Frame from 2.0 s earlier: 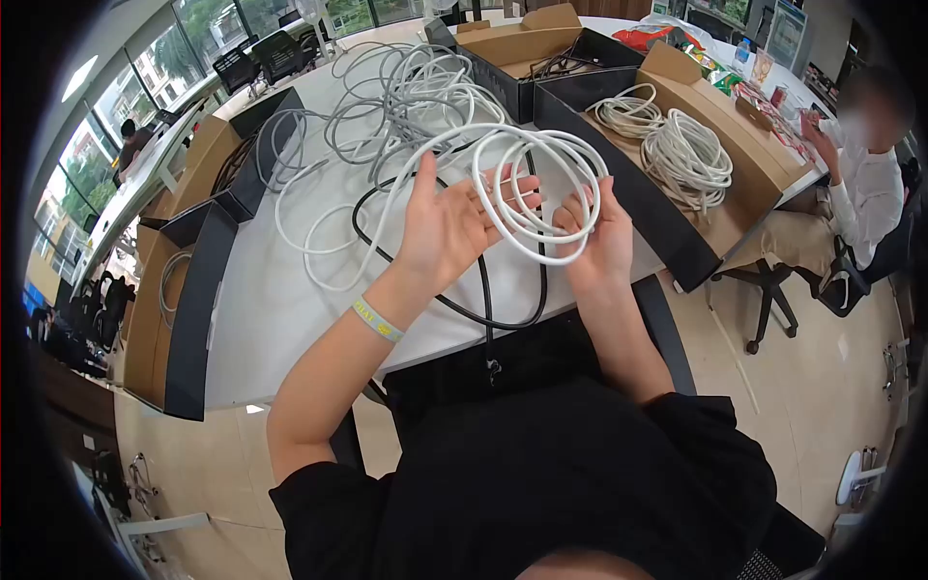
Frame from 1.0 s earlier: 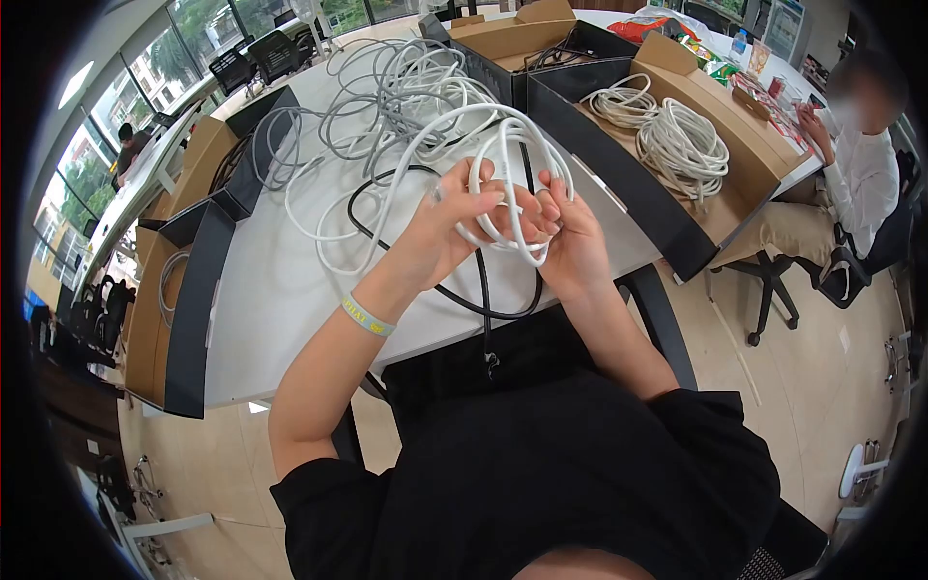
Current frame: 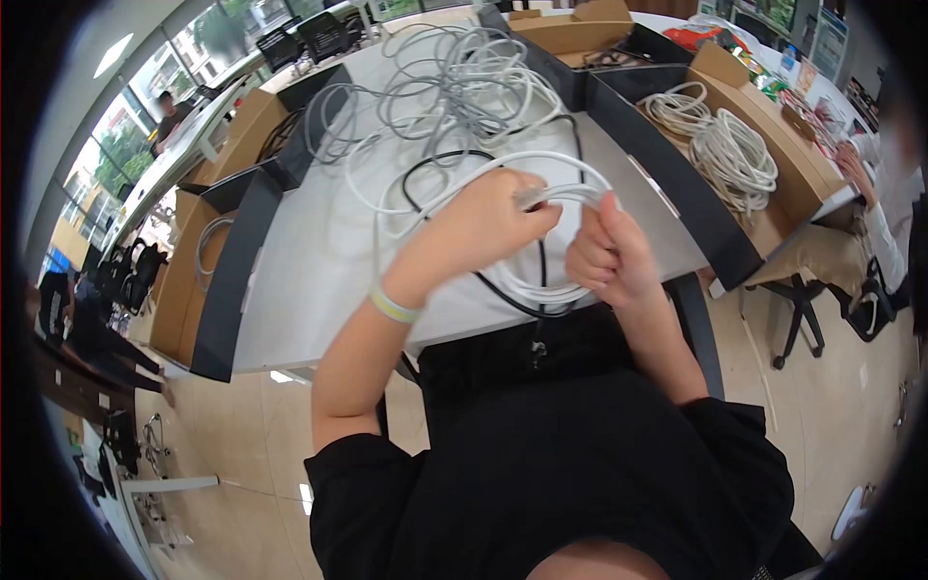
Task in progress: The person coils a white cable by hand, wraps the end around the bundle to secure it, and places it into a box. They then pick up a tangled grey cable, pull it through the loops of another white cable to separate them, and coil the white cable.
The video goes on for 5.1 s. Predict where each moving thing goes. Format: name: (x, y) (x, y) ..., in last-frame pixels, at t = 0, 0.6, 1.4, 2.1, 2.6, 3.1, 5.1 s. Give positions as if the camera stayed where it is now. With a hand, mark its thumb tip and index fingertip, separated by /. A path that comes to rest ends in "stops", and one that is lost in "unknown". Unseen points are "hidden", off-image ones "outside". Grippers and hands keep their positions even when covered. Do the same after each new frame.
white cable: (548, 232) (571, 195) (570, 185) (580, 190) (569, 191) (545, 218) hidden
left hand: (559, 219)/(537, 223) (572, 191)/(522, 154) (566, 182)/(514, 155) unknown
right hand: (615, 192)/(611, 246) (653, 197)/(632, 233) (666, 195)/(637, 228) (649, 183)/(629, 218) (637, 196)/(611, 233) (617, 204)/(574, 251) unknown

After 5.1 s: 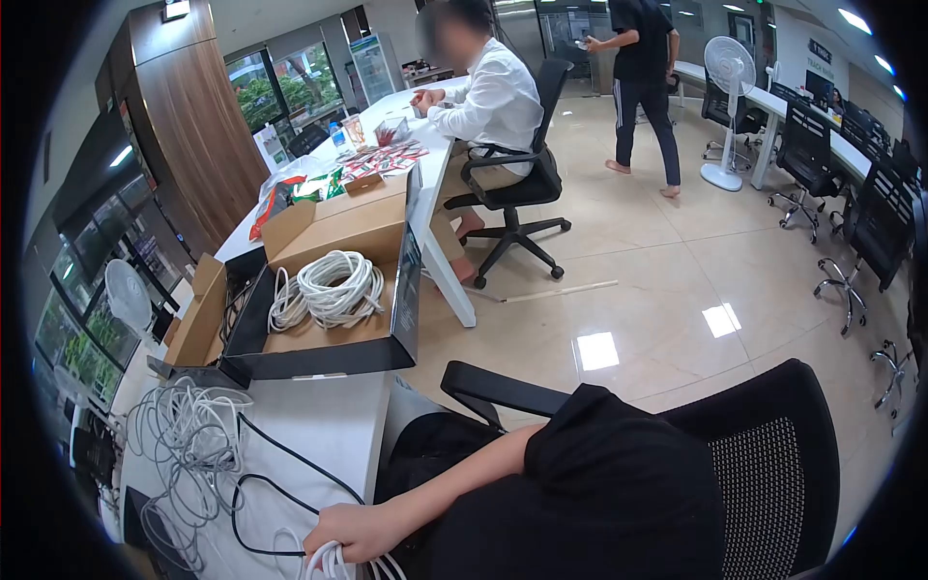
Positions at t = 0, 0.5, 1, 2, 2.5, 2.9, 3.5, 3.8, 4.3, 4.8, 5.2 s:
white cable: hidden hidden hidden (350, 548) (335, 528) (322, 540) (340, 555) (347, 556) (329, 538) (373, 563) (312, 541)

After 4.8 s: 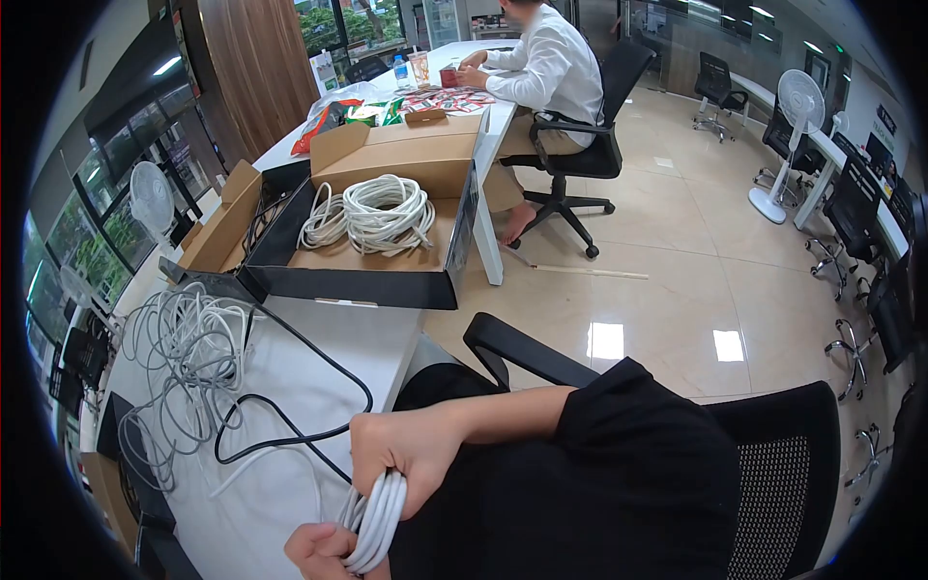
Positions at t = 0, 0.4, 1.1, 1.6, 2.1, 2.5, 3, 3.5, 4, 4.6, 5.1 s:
white cable: (374, 519) (316, 490) (349, 508) (309, 481) (295, 477) (289, 506) (315, 480) (333, 482) (306, 481) (342, 472) (392, 509)
left hand: (367, 546)/(352, 530) (317, 533)/(325, 520) (349, 527)/(344, 532) (372, 576)/(344, 517) (342, 510)/(332, 509) (337, 507)/(323, 506) (327, 517)/(299, 500) (362, 544)/(300, 544) (305, 540)/(247, 549) (346, 495)/(270, 467) (409, 537)/(384, 518)
right hand: (392, 519)/(400, 489) (327, 442)/(352, 471) (394, 538)/(377, 494) (325, 389)/(354, 438) (333, 503)/(303, 516) (338, 487)/(289, 483) (311, 450)/(318, 440) (313, 419)/(330, 421) (314, 411)/(308, 415) (295, 449)/(325, 478) (304, 484)/(319, 495)

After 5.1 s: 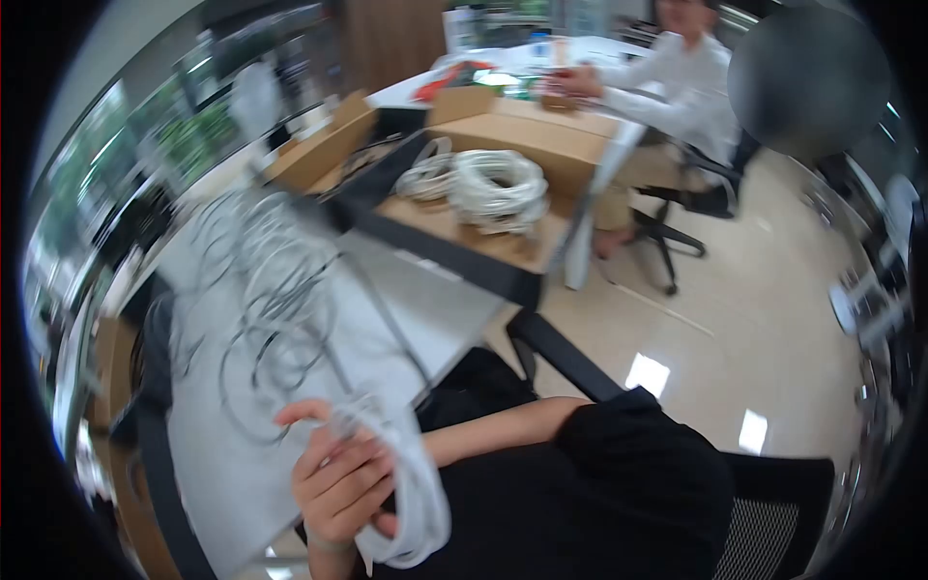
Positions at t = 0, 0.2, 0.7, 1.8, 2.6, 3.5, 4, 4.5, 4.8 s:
white cable: (399, 486) (382, 479) (227, 450) (372, 437) (302, 417) (308, 469) (308, 465) (309, 472) (319, 488)
left hand: (403, 518)/(388, 491) (387, 536)/(372, 505) (228, 529)/(282, 526) (457, 507)/(411, 463) (344, 479)/(336, 466) (322, 461)/(263, 435) (317, 487)/(232, 487) (320, 462)/(271, 437) (302, 492)/(298, 477)
right hand: (322, 431)/(333, 448) (331, 457)/(290, 424) (333, 478)/(297, 392) (324, 369)/(327, 389) (307, 414)/(297, 401) (336, 479)/(276, 437) (335, 511)/(311, 487) (342, 499)/(316, 483) (360, 501)/(329, 495)

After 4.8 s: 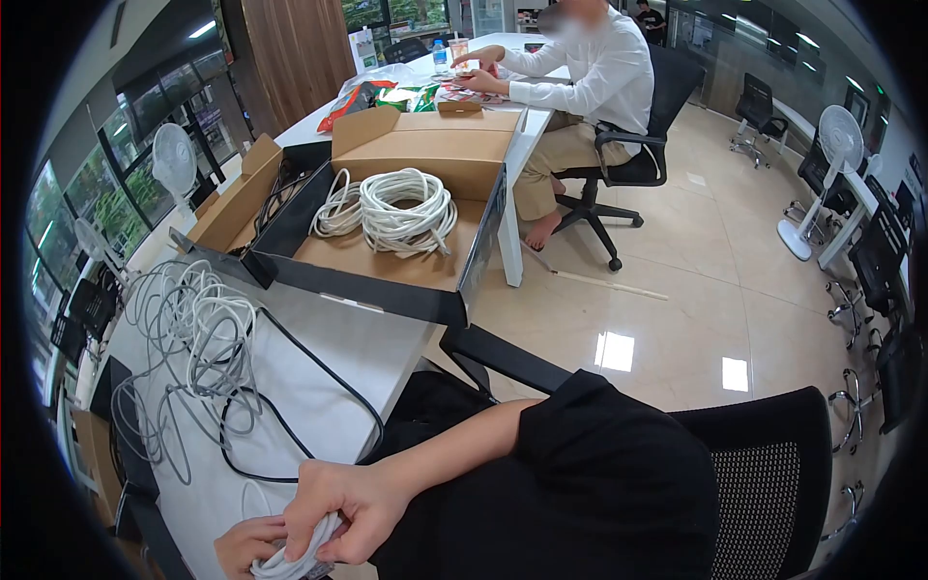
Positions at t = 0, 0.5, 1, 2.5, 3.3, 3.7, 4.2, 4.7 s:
white cable: (297, 548) (299, 542) (288, 532) (310, 463) (229, 484) (241, 485) (254, 496) (273, 464)
left hand: (287, 553)/(280, 540) (297, 538)/(272, 534) (317, 563)/(264, 523) (318, 558)/(183, 458) (196, 517)/(228, 546) (251, 561)/(272, 567) (250, 579)/outside (262, 500)/(279, 535)
right hand: (333, 555)/(303, 555) (337, 560)/(282, 529) (320, 530)/(299, 488) (319, 384)/(302, 406) (356, 448)/(284, 407) (314, 423)/(306, 403) (316, 457)/(305, 455) (303, 433)/(277, 394)

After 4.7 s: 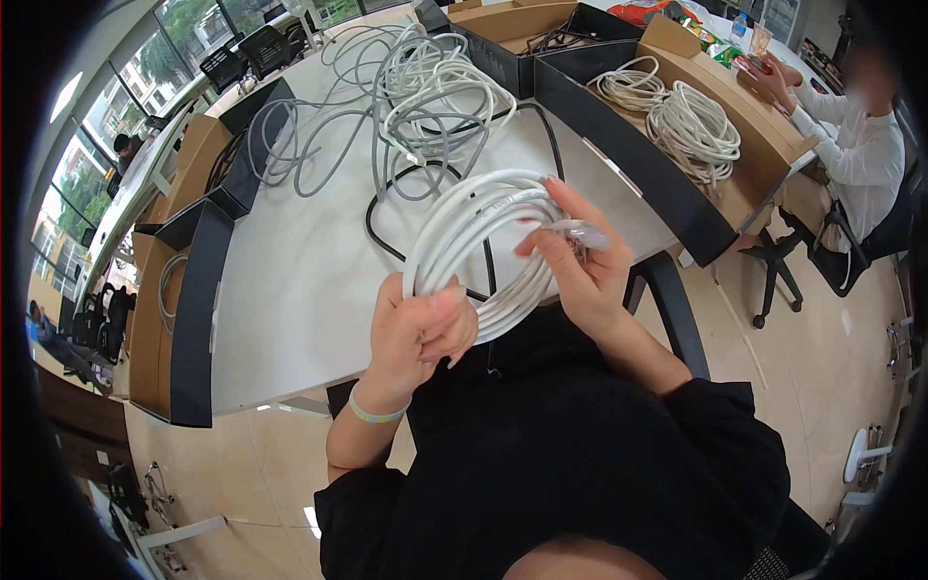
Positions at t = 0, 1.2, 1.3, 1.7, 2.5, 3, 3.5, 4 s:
white cable: (486, 254) (515, 294) (507, 284) (515, 269) (604, 252) (613, 65) (615, 79) (617, 98)
left hand: (441, 285)/(413, 334) (469, 268)/(484, 268) (461, 256)/(479, 263) (478, 257)/(484, 281) (442, 335)/(470, 281) outside/(487, 577) unknown
right hand: (537, 245)/(544, 189) (596, 318)/(583, 321) (557, 294)/(558, 298) (561, 239)/(573, 217) (689, 235)/(666, 176) (623, 70)/(628, 53) unknown

